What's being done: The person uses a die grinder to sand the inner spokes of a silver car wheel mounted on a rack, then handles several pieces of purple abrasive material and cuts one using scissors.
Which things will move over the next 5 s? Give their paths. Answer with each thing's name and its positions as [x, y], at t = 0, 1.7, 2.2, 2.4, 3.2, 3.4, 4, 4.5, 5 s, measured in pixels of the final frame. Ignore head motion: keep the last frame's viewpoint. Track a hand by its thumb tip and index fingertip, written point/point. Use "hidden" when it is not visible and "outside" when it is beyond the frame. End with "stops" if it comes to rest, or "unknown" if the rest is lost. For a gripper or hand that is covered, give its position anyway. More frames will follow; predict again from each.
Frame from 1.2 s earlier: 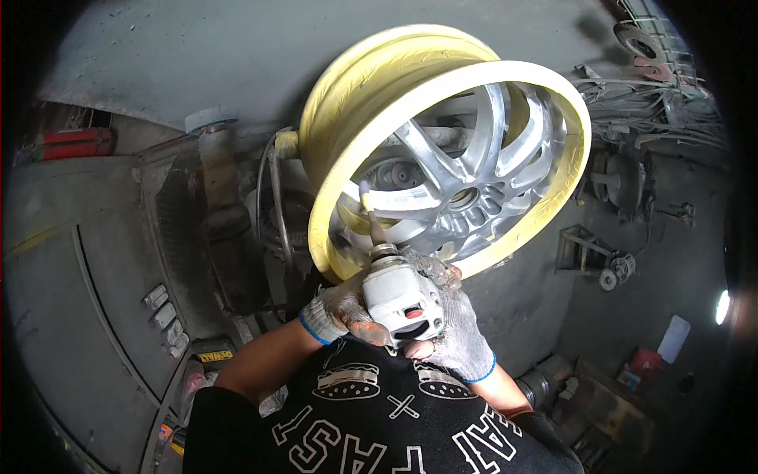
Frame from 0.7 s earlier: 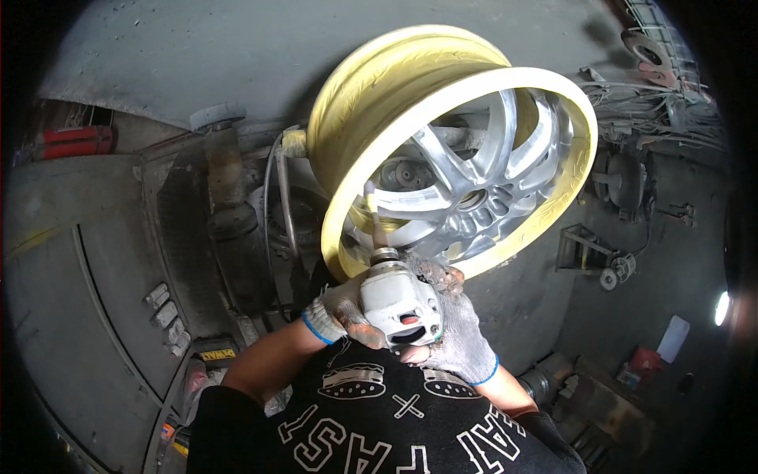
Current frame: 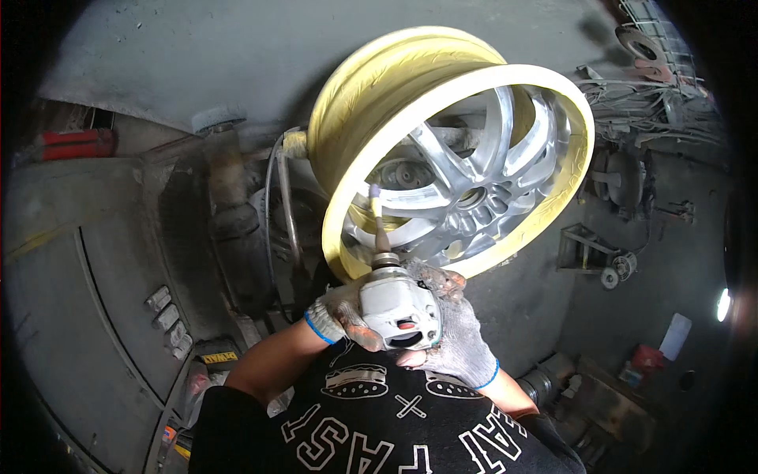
die grinder: [398, 306] [418, 315] [438, 302] [456, 293] [482, 283] [487, 285] [488, 287] [487, 286] [474, 288]
left hand: [384, 323]/[423, 287] [385, 357]/[445, 304] [419, 349]/[464, 282] [443, 344]/[477, 271] [492, 322]/[491, 262] [490, 319]/[497, 270] [492, 324]/[500, 273] [493, 322]/[500, 278] [475, 326]/[484, 267]
right hand: [389, 373]/[411, 274] [410, 376]/[427, 284] [439, 365]/[436, 281] [469, 353]/[445, 284] [441, 339]/[473, 280] [442, 335]/[474, 279] [443, 337]/[477, 283] [441, 338]/[476, 279] [434, 343]/[462, 280]

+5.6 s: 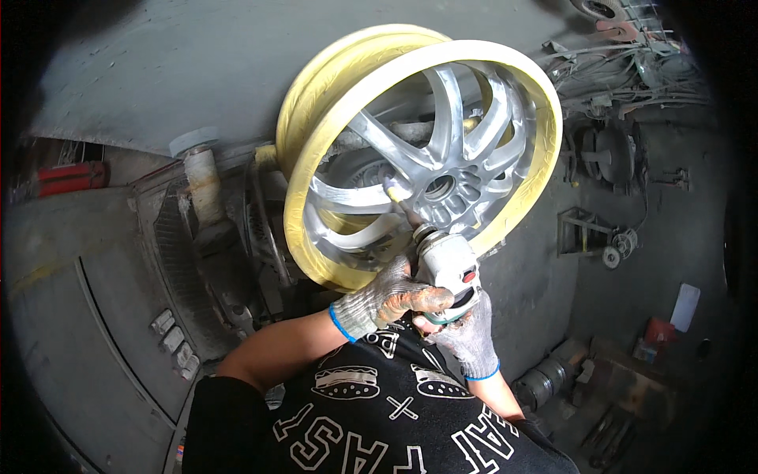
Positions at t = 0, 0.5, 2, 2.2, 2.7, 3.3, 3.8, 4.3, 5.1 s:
die grinder: [449, 268] [445, 267] [540, 321] [545, 326] [531, 306] [546, 281] [549, 263] [513, 242] [450, 236]
left hand: [446, 297]/[455, 254] [444, 298]/[455, 245] [496, 359]/[508, 329] [512, 348]/[515, 338] [510, 324]/[508, 307] [543, 277]/[540, 257] [503, 239]/[493, 223] [488, 227]/[483, 214] [505, 231]/[506, 219]
right hand: [412, 322]/[436, 281] [407, 310]/[450, 262] [540, 350]/[545, 311] [553, 345]/[541, 317] [519, 314]/[517, 307] [544, 283]/[535, 280] [549, 263]/[541, 261] [511, 241]/[508, 242] [448, 230]/[445, 229]

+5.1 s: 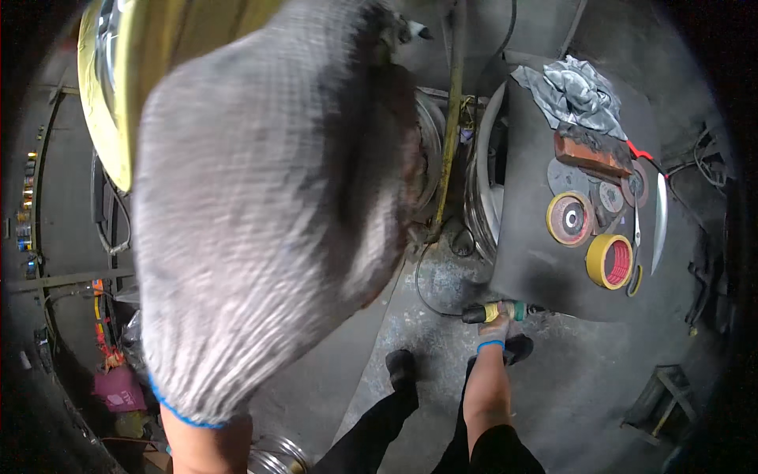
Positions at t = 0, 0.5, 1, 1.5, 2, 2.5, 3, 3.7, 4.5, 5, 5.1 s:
die grinder: [500, 312] [450, 307] hidden hidden hidden hidden hidden hidden hidden hidden hidden
left hand: [379, 134]/outside [333, 133]/[274, 28] [352, 158]/[296, 63] [404, 137]/[347, 92] [403, 166]/[337, 115] [387, 154]/[336, 178] [432, 152]/[369, 128] [468, 97]/[476, 103] [457, 83]/[448, 83] stops
right hand: [502, 301]/[501, 297] [480, 310]/[474, 307] [409, 383]/[410, 381] [556, 271]/[556, 279] [520, 101]/[515, 92] [500, 96]/[492, 88] [510, 91]/[504, 79] [580, 157]/[580, 113] [657, 381]/[660, 380] [674, 316]/[678, 314] [659, 241]/[663, 235]

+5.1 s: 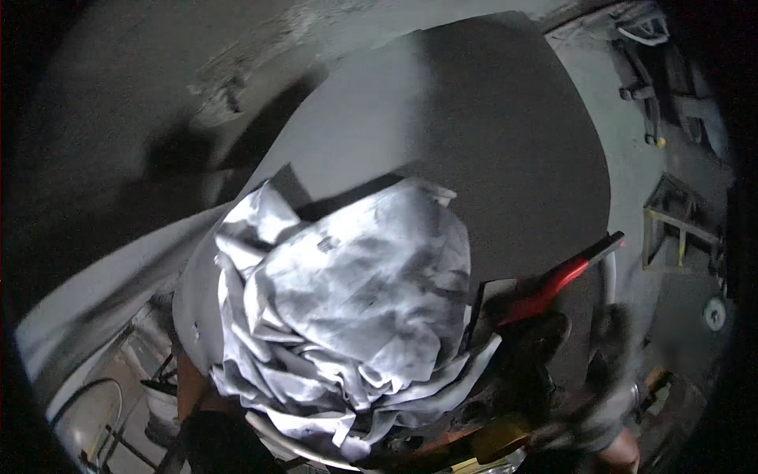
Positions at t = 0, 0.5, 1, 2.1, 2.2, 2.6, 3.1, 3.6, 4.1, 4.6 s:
tangled yellow masking tape strip: hidden hidden hidden hidden hidden hidden hidden hidden [228, 270] [166, 243]
left hand: [207, 217]/[202, 217] [208, 205]/[202, 205] [207, 202]/[201, 203] [209, 203]/[204, 204] [209, 203]/[203, 203] [207, 202]/[201, 203] [205, 199]/[200, 200] [204, 198]/[198, 199] [187, 236]/[182, 237] [157, 301]/[165, 293]
right hand: [598, 373]/[615, 322] [434, 433]/[445, 376] [426, 411]/[426, 362] [432, 398]/[424, 352] [433, 399]/[425, 353] [434, 401]/[424, 357] [435, 407]/[422, 366] [442, 417]/[425, 379] [436, 426]/[422, 384] [446, 389]/[434, 351]

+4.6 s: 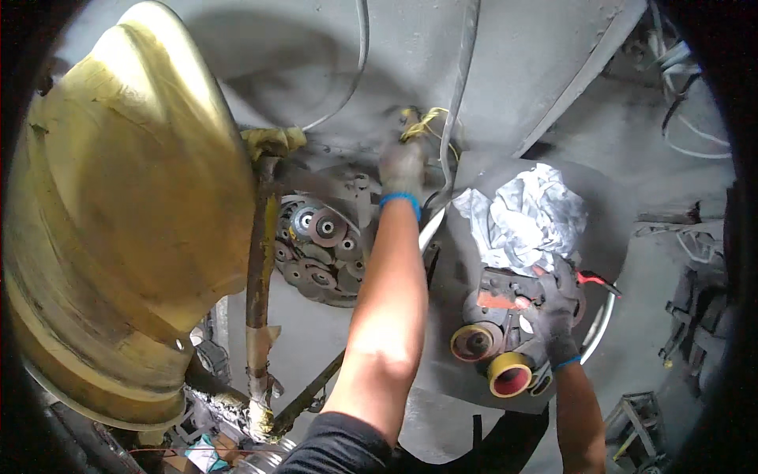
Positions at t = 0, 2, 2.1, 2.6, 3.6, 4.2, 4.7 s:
purple abrasive piece: hidden [452, 212] [453, 217] [464, 201] [461, 190] [476, 193] [466, 197]
tangled yellow masking tape strip: [423, 123] [377, 160] [378, 160] [367, 162] [372, 160] [341, 119] [411, 133]
left hand: [422, 138]/[417, 140] [356, 168]/[369, 172] [350, 165]/[366, 169] [326, 187]/[334, 184] [338, 176]/[347, 169] [311, 116]/[311, 111] [396, 150]/[398, 114]
right hand: [521, 304]/[540, 271] [465, 202]/[451, 213] [466, 205]/[452, 218] [474, 184]/[464, 195] [468, 184]/[452, 185] [484, 186]/[491, 184] [467, 201]/[477, 195]

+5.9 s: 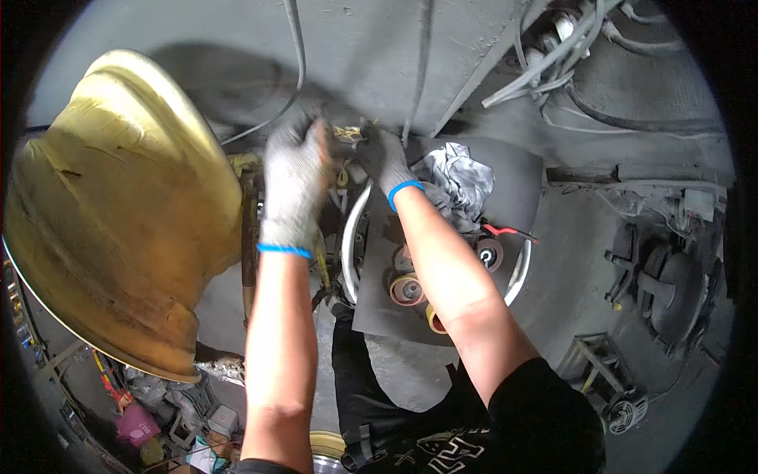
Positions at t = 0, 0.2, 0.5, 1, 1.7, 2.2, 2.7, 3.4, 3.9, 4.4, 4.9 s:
purple abrasive piece: [354, 151] [349, 147] [350, 146] [356, 149] [360, 150] [358, 154] [353, 158] [351, 165] [351, 171] [343, 172] [357, 252]
tangled yellow masking tape strip: [343, 135] [322, 146] [329, 161] [325, 146] [351, 140] [350, 145] [340, 147] [344, 154] [350, 161] [335, 158] hidden
left hand: [325, 125]/[330, 122] [307, 202]/[281, 190] [322, 190]/[313, 182] [339, 150]/[351, 161] [352, 159]/[359, 170] [353, 164]/[348, 155] [355, 172]/[354, 165] [347, 173]/[347, 170] [346, 178]/[346, 174] [339, 183]/[339, 180] [355, 265]/[356, 254]
right hand: [354, 142]/[353, 133] [351, 145]/[350, 131] [357, 141]/[359, 126] [363, 149]/[367, 148] [361, 153]/[365, 154] [363, 154]/[366, 157] [359, 155]/[359, 146] [357, 164]/[360, 161] [355, 170]/[360, 165] [351, 165]/[356, 165] [326, 168]/[321, 159]

